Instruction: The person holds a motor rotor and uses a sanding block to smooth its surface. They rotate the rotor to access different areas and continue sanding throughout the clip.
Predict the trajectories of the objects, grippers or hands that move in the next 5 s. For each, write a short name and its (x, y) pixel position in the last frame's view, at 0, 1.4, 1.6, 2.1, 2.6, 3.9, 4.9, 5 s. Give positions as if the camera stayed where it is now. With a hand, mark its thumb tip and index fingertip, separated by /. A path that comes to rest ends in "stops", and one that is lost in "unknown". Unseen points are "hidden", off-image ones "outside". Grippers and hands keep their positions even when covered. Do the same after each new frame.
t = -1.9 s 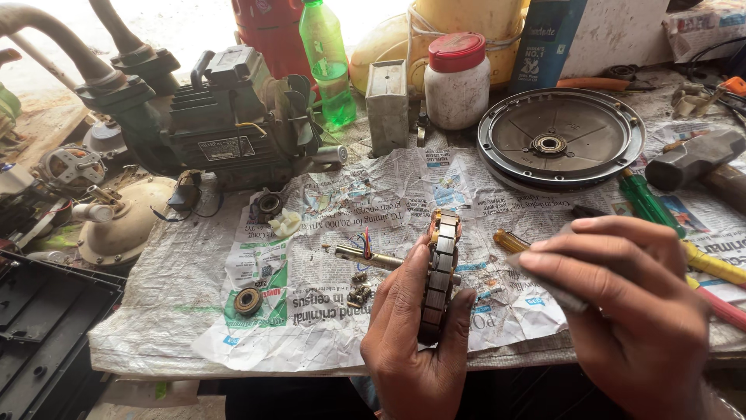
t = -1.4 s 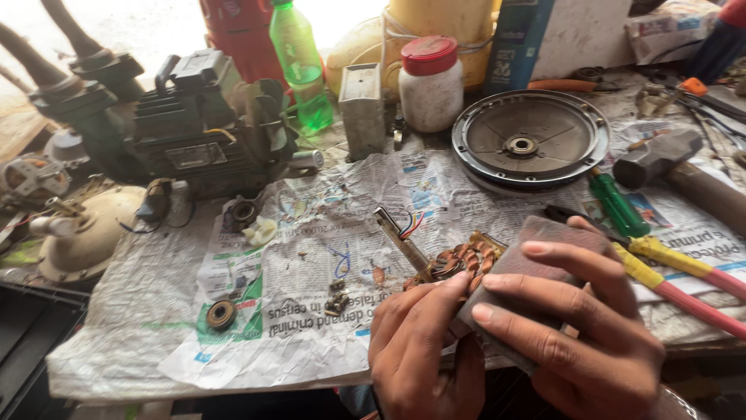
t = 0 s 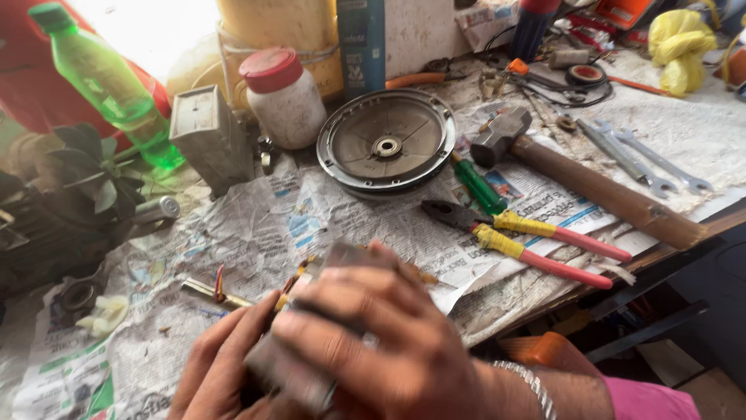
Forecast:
motor rotor with copper windings and shaft: (301, 294) (257, 349) (273, 342) (288, 346) (309, 352) (287, 362) (308, 352) (312, 354)
dark brown sandpaper piece: (321, 327) (408, 240) (401, 241) (409, 250) (412, 257) (378, 272) (368, 307) (385, 334)
left hand: (318, 366)/(276, 302) (285, 338)/(235, 322) (308, 330)/(253, 314) (332, 341)/(272, 322) (351, 345)/(295, 327) (327, 353)/(270, 336) (340, 366)/(291, 339) (330, 372)/(289, 342)
right hand: (315, 375)/(299, 326) (398, 274)/(376, 255) (386, 284)/(369, 259) (401, 293)/(377, 265) (398, 304)/(378, 274) (368, 314)/(346, 285) (379, 360)/(329, 350) (374, 378)/(340, 375)

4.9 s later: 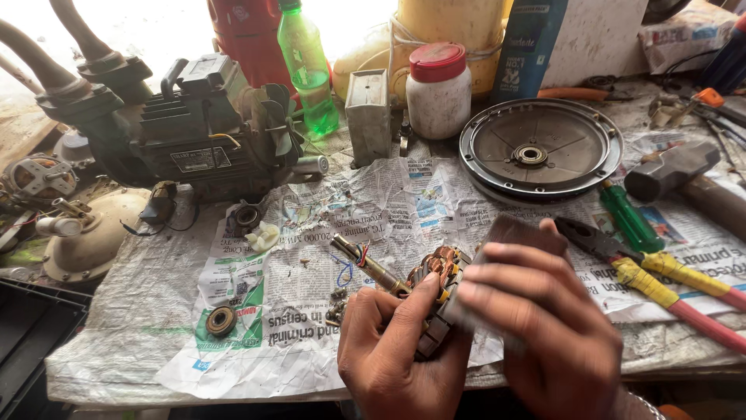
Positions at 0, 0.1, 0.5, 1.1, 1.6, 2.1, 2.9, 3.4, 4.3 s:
motor rotor with copper windings and shaft: (439, 292) (443, 294) (447, 307) (435, 307) (430, 303) (436, 305) (455, 315) (444, 327) (414, 291)
dark brown sandpaper piece: (507, 268) (517, 296) (542, 245) (611, 222) (620, 222) (637, 237) (666, 239) (591, 284) (630, 282)
left hand: (460, 314)/(432, 275) (449, 316)/(432, 276) (478, 314)/(436, 283) (470, 311)/(427, 279) (463, 309)/(422, 277) (471, 314)/(430, 281) (497, 340)/(457, 299) (506, 392)/(392, 287) (478, 331)/(373, 228)
right hand: (503, 316)/(468, 290) (492, 331)/(469, 314) (526, 294)/(491, 265) (623, 210)/(608, 195) (606, 236)/(646, 193) (629, 263)/(644, 243) (705, 278)/(598, 191) (539, 311)/(529, 238) (545, 288)/(546, 263)

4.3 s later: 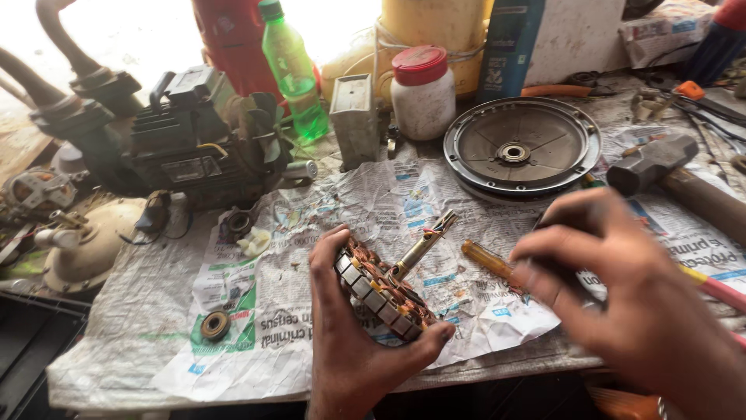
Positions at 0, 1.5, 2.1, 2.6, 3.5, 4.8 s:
motor rotor with copper windings and shaft: (382, 289) (386, 298) (386, 297) (388, 297) (388, 297) (405, 307)
dark brown sandpaper piece: (565, 274) (517, 239) stops
left hand: (445, 326)/(342, 231) (420, 349)/(366, 223) (420, 348)/(366, 226) (419, 350)/(370, 227) (422, 347)/(369, 230) (442, 357)/(395, 248)
right hand: (508, 282)/(511, 259) (491, 278)/(492, 265) (488, 299)/(489, 276) (486, 280)/(465, 259) (484, 278)/(487, 260) (473, 274)/(485, 263)

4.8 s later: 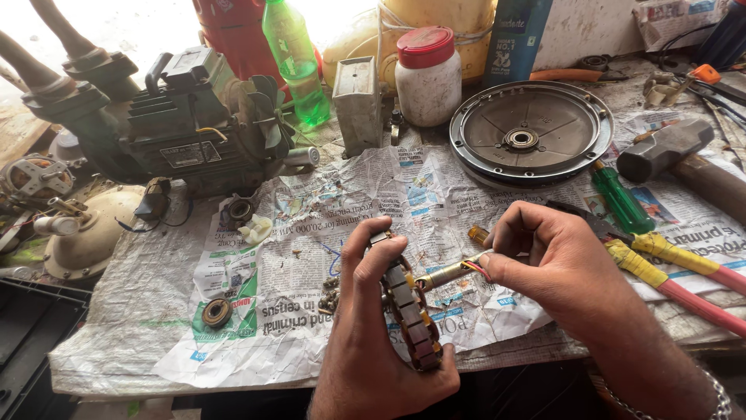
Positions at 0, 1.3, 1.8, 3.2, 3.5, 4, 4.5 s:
motor rotor with copper windings and shaft: (409, 300) (383, 298) stops
left hand: (447, 351)/(399, 238) (427, 350)/(365, 233) (432, 350)/(372, 232) stops
right hand: (479, 266)/(492, 255) (502, 256)/(489, 240) (498, 256)/(508, 232) (494, 261)/(496, 243) (503, 264)/(498, 245) (500, 258)/(500, 242) (515, 267)/(483, 251)

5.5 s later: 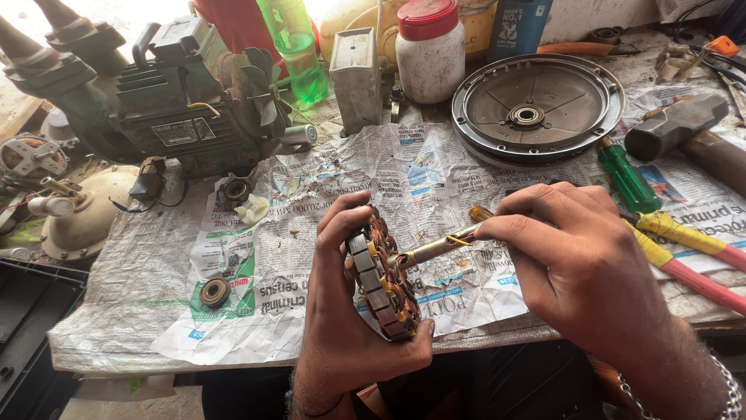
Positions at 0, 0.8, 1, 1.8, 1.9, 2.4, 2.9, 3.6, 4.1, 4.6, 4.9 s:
left hand: (419, 323)/(363, 207) (421, 327)/(358, 204) (423, 329)/(362, 207) (422, 329)/(361, 206) (423, 329)/(361, 206) (425, 331)/(367, 207) (429, 332)/(368, 204) (434, 331)/(373, 207) (427, 330)/(370, 204) stops
right hand: (507, 241)/(488, 230) (534, 202)/(525, 188) (473, 275)/(457, 245) (487, 255)/(464, 237) (483, 257)/(461, 238) (483, 256)/(474, 237) (483, 247)/(481, 227) (503, 254)/(473, 237) (496, 249)/(477, 245) (493, 229)/(516, 194) (501, 229)/(532, 187)

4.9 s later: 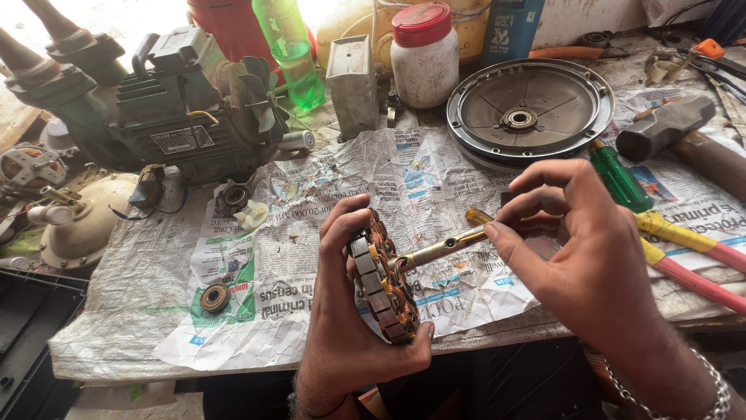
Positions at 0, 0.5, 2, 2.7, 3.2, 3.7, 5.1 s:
motor rotor with copper windings and shaft: (384, 276) (385, 277) (395, 291) (407, 293) (394, 290) (384, 285) (372, 281)
dark brown sandpaper piece: (539, 231) (539, 231) (539, 231) (539, 231) (539, 231) (539, 231) (466, 255)
left hand: (427, 327)/(365, 207) (426, 331)/(369, 210) (444, 328)/(374, 238) (454, 331)/(398, 241) (441, 335)/(375, 237) (430, 335)/(368, 216) (410, 328)/(371, 229)
right hand: (496, 229)/(526, 188) (504, 232)/(530, 180) (474, 233)/(470, 217) (483, 239)/(480, 220) (504, 226)/(484, 212) (579, 148)/(582, 137) (472, 265)/(457, 253)

